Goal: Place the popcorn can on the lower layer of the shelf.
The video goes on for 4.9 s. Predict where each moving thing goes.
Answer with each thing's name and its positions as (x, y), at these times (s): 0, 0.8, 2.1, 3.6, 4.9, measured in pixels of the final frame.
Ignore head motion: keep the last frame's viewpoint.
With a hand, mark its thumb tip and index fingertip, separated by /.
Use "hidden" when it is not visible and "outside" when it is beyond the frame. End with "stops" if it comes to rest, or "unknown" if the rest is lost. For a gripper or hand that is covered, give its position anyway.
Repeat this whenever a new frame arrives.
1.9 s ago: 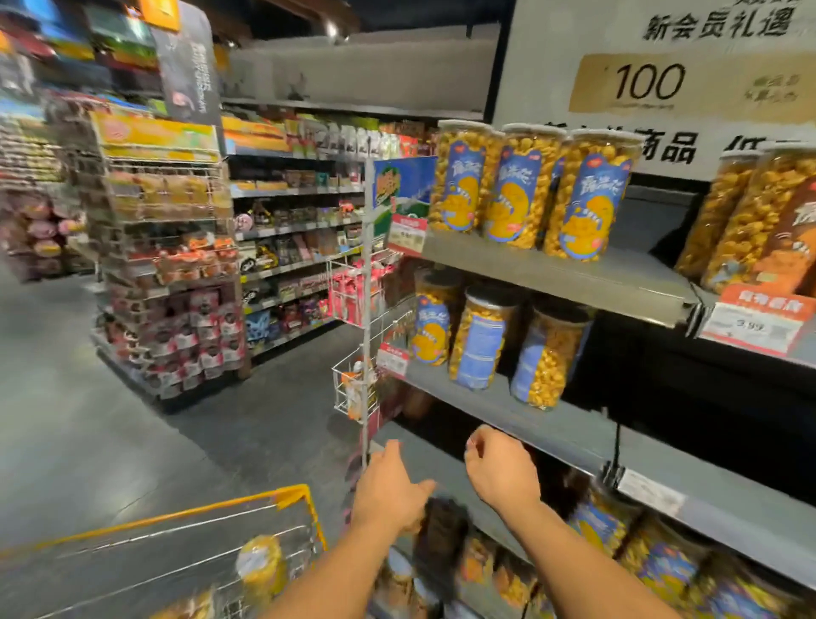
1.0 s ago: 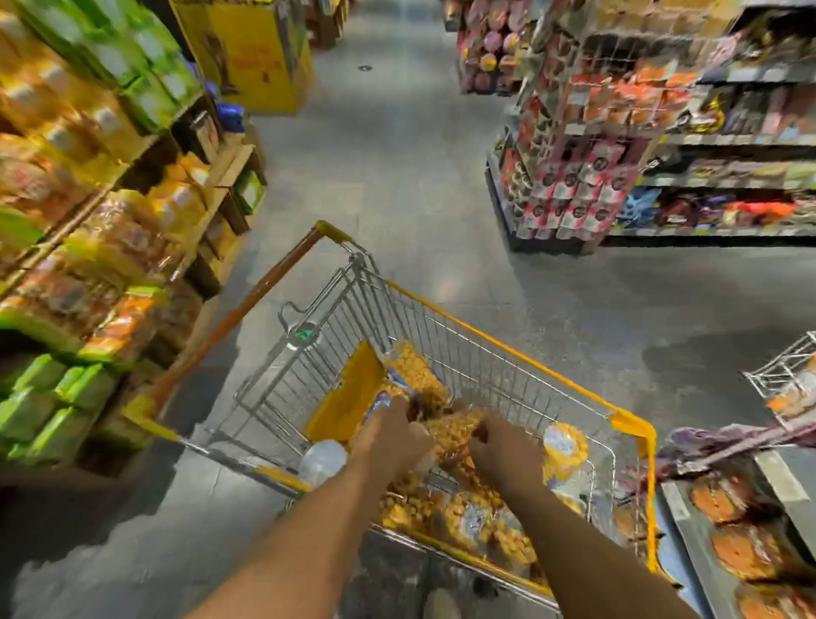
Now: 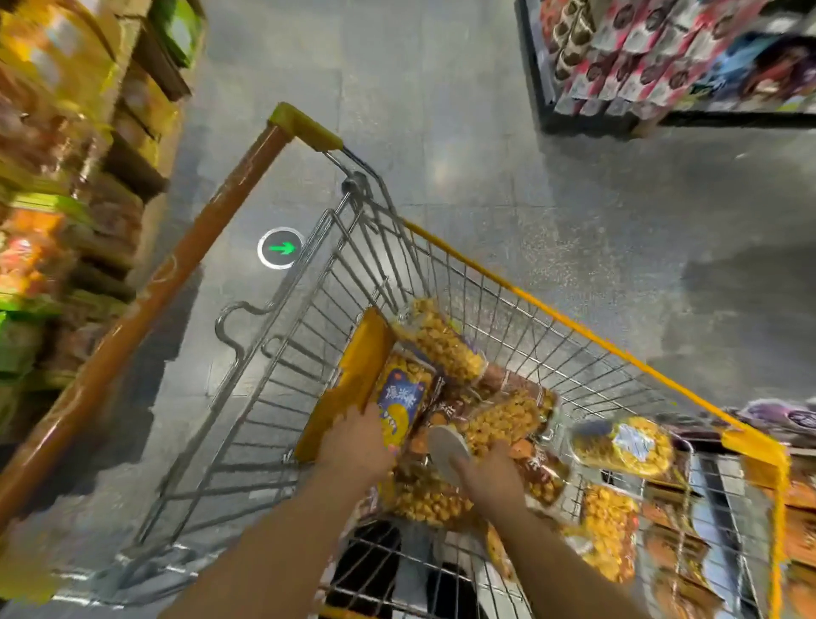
brown-label popcorn can: (488, 428) (496, 432) (508, 462) hidden hidden
left hand: (396, 449)/(375, 416) (499, 477)/(463, 417) (500, 433)/(496, 444) unknown
right hand: (444, 442)/(487, 454) (492, 441)/(464, 455) (539, 497)/(559, 455) unknown

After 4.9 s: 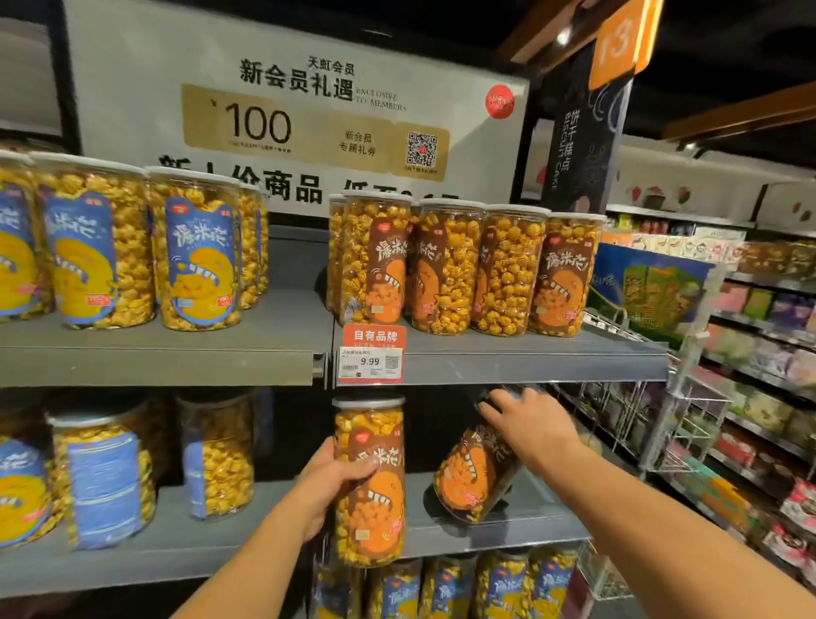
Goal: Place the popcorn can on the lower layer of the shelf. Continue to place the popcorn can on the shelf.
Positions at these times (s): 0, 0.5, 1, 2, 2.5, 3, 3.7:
brown-label popcorn can: (370, 481) (363, 461) (357, 446) (359, 404) (363, 408) (363, 395) (363, 395)
brown-label popcorn can: (481, 466) (450, 449) (427, 436) (403, 400) (405, 403) (403, 393) (403, 393)

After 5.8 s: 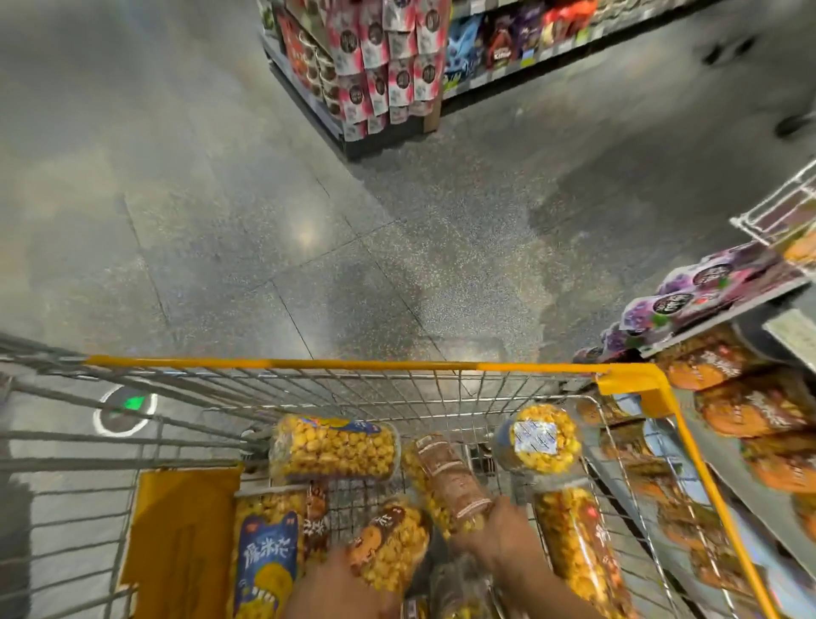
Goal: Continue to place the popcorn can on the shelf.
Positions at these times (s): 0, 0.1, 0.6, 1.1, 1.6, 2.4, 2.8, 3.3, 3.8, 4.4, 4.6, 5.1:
brown-label popcorn can: hidden (390, 542) (404, 520) (558, 581) hidden hidden hidden hidden hidden hidden hidden hidden
brown-label popcorn can: (449, 485) (458, 485) (488, 463) (718, 510) hidden hidden hidden hidden hidden hidden hidden hidden
right hand: (446, 543)/(488, 511) (457, 529)/(503, 498) (486, 503)/(544, 465) (773, 605)/outside unknown

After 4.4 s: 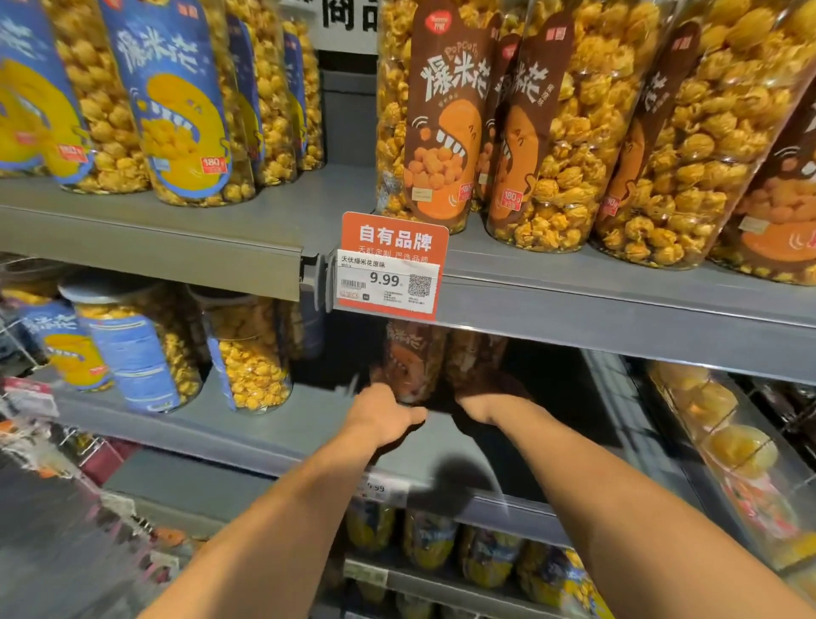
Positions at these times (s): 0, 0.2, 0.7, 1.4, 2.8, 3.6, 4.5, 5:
left hand: (424, 409)/(395, 396) (385, 420)/(344, 379) outside outside outside outside outside outside
right hand: (457, 404)/(458, 393) (415, 395)/(427, 392) outside outside outside outside outside outside

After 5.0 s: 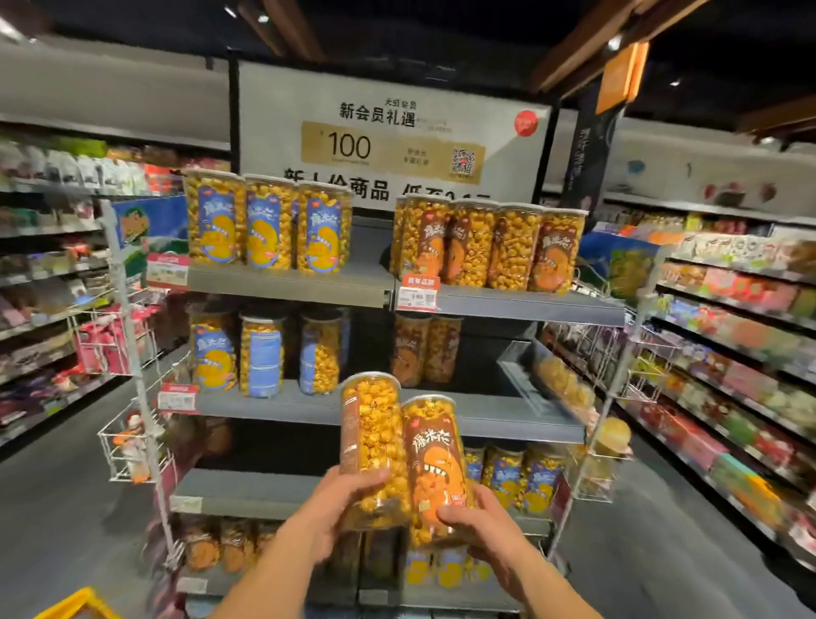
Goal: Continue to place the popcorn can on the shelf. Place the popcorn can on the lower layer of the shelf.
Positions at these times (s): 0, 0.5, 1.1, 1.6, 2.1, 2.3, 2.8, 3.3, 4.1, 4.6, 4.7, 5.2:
brown-label popcorn can: (375, 449) (443, 386) (470, 364) (476, 365) (481, 367) (479, 354) stops
brown-label popcorn can: (435, 470) (493, 403) (511, 367) (513, 366) (515, 366) (514, 356) stops
left hand: (398, 488)/(380, 472) (461, 415)/(434, 387) (482, 380)/(467, 370) unknown
right hand: (437, 531)/(451, 492) (481, 438)/(508, 421) (497, 389)/(527, 377) unknown

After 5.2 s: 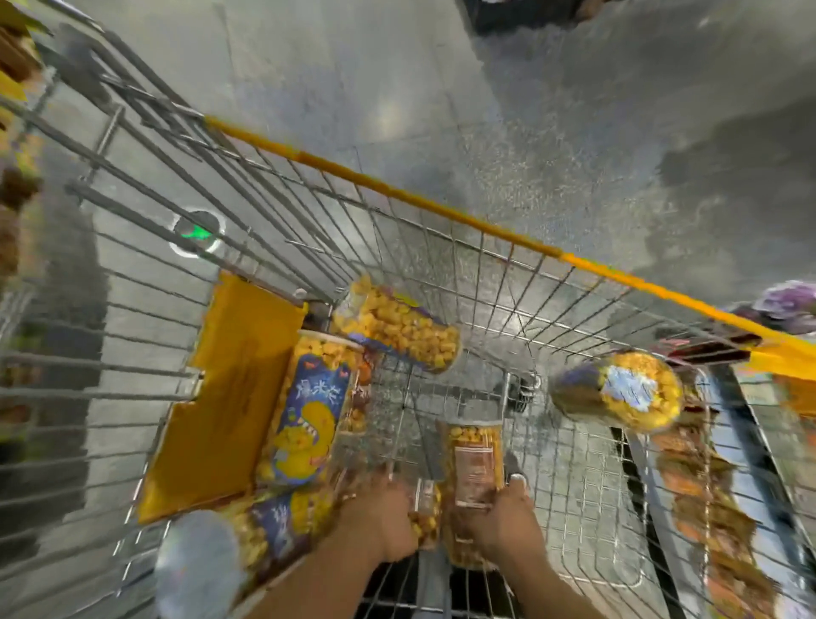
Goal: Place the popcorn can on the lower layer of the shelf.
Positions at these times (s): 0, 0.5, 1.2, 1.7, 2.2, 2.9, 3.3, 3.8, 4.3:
brown-label popcorn can: (389, 507) (387, 506) outside hidden hidden hidden hidden hidden hidden
brown-label popcorn can: (473, 491) (476, 493) outside hidden hidden hidden hidden hidden hidden
left hand: (426, 533)/(417, 494) (407, 545)/(426, 467) unknown
right hand: (446, 515)/(485, 505) (441, 511)/(493, 491) outside unknown

